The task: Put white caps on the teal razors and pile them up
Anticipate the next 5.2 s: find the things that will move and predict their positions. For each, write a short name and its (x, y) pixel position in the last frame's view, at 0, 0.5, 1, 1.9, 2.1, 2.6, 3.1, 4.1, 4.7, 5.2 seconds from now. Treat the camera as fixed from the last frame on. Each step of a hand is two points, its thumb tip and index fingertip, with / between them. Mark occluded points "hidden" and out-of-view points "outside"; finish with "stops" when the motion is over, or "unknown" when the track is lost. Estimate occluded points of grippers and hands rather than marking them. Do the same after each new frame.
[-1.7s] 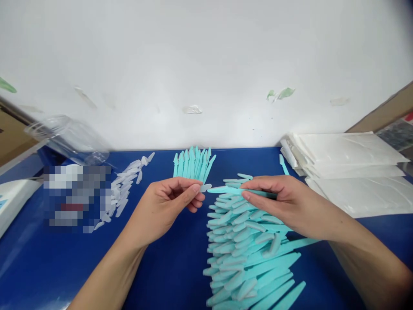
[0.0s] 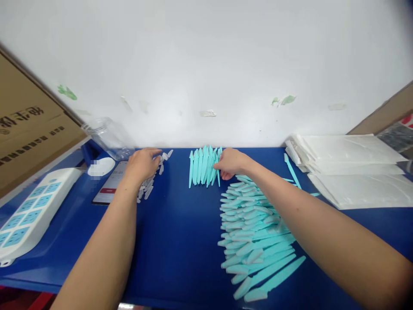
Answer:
teal razor: (218, 171) (248, 162) (259, 174) (256, 174) (257, 177) (270, 187) hidden hidden hidden hidden
translucent white cap: hidden (168, 158) (220, 178) (226, 187) (236, 189) (248, 197) hidden hidden hidden hidden
teal razor: hidden (220, 167) (220, 167) (220, 167) (220, 167) (220, 167) (220, 167) (224, 167) (246, 177) (246, 182)
translucent white cap: (170, 154) (170, 154) (170, 154) (170, 154) (170, 154) (170, 154) (170, 154) (182, 156) (221, 170) (227, 180)
left hand: (160, 159)/(163, 154) (171, 160)/(168, 161) (219, 179)/(216, 186) (225, 187)/(225, 190) (234, 190)/(234, 189) (217, 178)/(212, 178) (186, 158)/(182, 162) (188, 153)/(184, 151) (220, 166)/(214, 169) (226, 175)/(220, 181)
right hand: (211, 171)/(214, 170) (244, 171)/(253, 178) (251, 181)/(274, 191) (253, 185)/(276, 197) (249, 189)/(266, 202) (263, 197)/(266, 206) (243, 168)/(255, 180) (213, 160)/(218, 159) (250, 177)/(253, 189) (251, 184)/(254, 197)

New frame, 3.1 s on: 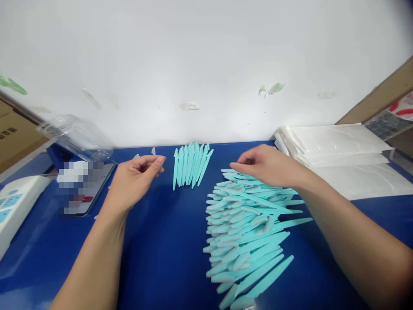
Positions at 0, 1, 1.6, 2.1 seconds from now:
teal razor: (205, 167) (211, 165) (231, 177) (231, 182)
translucent white cap: (154, 151) (164, 156) (204, 171) (211, 181)
left hand: (165, 159)/(163, 162) (169, 152)/(165, 150) (201, 167)/(196, 170) (209, 177)/(203, 183)
right hand: (229, 166)/(242, 178) (199, 158)/(205, 156) (235, 178)/(239, 190) (236, 185)/(240, 198)

